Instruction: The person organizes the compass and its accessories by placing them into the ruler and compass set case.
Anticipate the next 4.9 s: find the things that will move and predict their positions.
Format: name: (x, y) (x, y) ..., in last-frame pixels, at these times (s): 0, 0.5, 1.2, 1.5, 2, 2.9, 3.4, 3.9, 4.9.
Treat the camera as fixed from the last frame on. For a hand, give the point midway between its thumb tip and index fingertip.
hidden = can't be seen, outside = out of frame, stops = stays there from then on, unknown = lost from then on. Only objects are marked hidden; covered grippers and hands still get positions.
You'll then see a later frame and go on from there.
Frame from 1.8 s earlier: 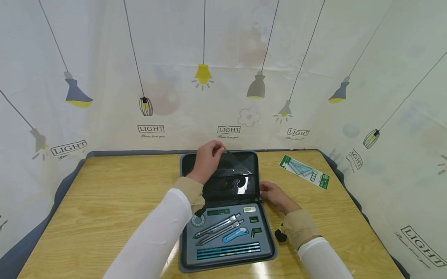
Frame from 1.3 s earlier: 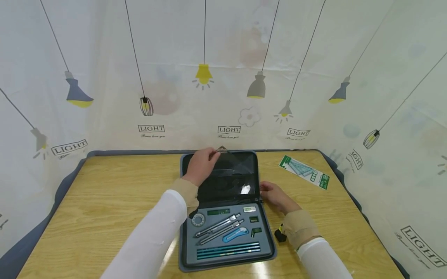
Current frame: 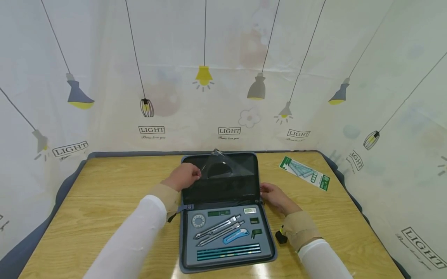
clear plastic triangle ruler: (221, 169) (221, 170) (224, 179) (224, 179) stops
left hand: (202, 176) (203, 173) (206, 175) (204, 177) (203, 178) (199, 172) (183, 185) stops
right hand: (258, 188) (258, 187) (258, 188) (258, 188) (258, 188) (258, 188) (257, 188) (257, 188) (298, 182)

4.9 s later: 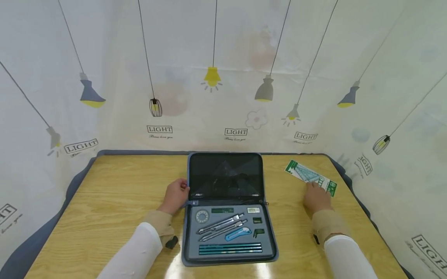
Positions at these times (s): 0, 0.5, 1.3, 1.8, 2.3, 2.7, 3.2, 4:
green and white packaged ruler set: (311, 177) (308, 191) (306, 176) (256, 165) (231, 168) (228, 173) (227, 179) (227, 178)
right hand: (304, 184) (300, 193) (306, 169) (256, 161) (228, 162) (225, 166) stops

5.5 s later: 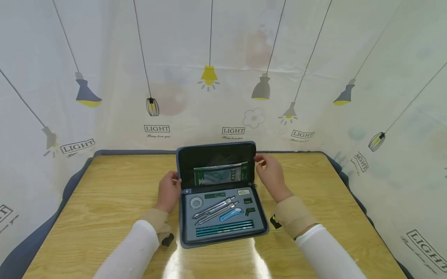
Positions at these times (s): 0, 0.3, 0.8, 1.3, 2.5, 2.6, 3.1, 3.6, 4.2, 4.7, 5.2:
blue zippered compass set case: (220, 194) (220, 196) (221, 207) (221, 207) (222, 210) (222, 210) (222, 208) stops
left hand: (184, 176) (182, 176) (182, 185) (182, 193) (199, 207) (201, 210) (202, 216) (202, 212) (202, 212) (202, 212) (197, 191)
right hand: (255, 161) (266, 164) (263, 180) (258, 184) (256, 183) (256, 183) (256, 184) (260, 185) (266, 199) (271, 221) (269, 221)

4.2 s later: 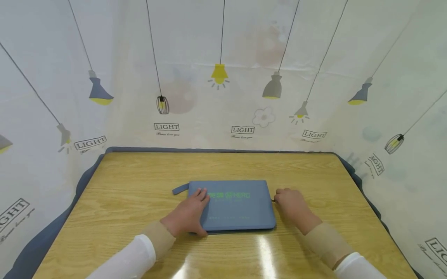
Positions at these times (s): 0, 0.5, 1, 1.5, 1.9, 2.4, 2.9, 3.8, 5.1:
blue zippered compass set case: (231, 205) (231, 205) (231, 205) (234, 202) (235, 204) (235, 204) (235, 204) (236, 202) (237, 196)
left hand: (211, 211) (211, 211) (205, 190) (206, 200) (211, 210) (216, 216) (215, 216) (220, 219) (225, 219)
right hand: (275, 200) (280, 223) (278, 223) (279, 195) (272, 183) (272, 183) (272, 188) (263, 209) (271, 223)

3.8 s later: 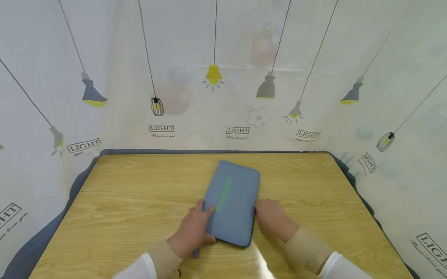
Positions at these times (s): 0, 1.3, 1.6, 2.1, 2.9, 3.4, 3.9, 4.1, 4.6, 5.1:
blue zippered compass set case: (232, 202) (232, 196) (232, 196) (232, 196) (233, 196) (234, 196) (230, 198) (229, 197) (229, 194) (228, 192)
left hand: (216, 219) (220, 219) (223, 218) (214, 194) (212, 194) (203, 179) (198, 193) (197, 196) (198, 200) (198, 207)
right hand: (259, 208) (267, 222) (266, 227) (263, 227) (276, 205) (276, 204) (271, 190) (270, 191) (271, 211) (272, 209)

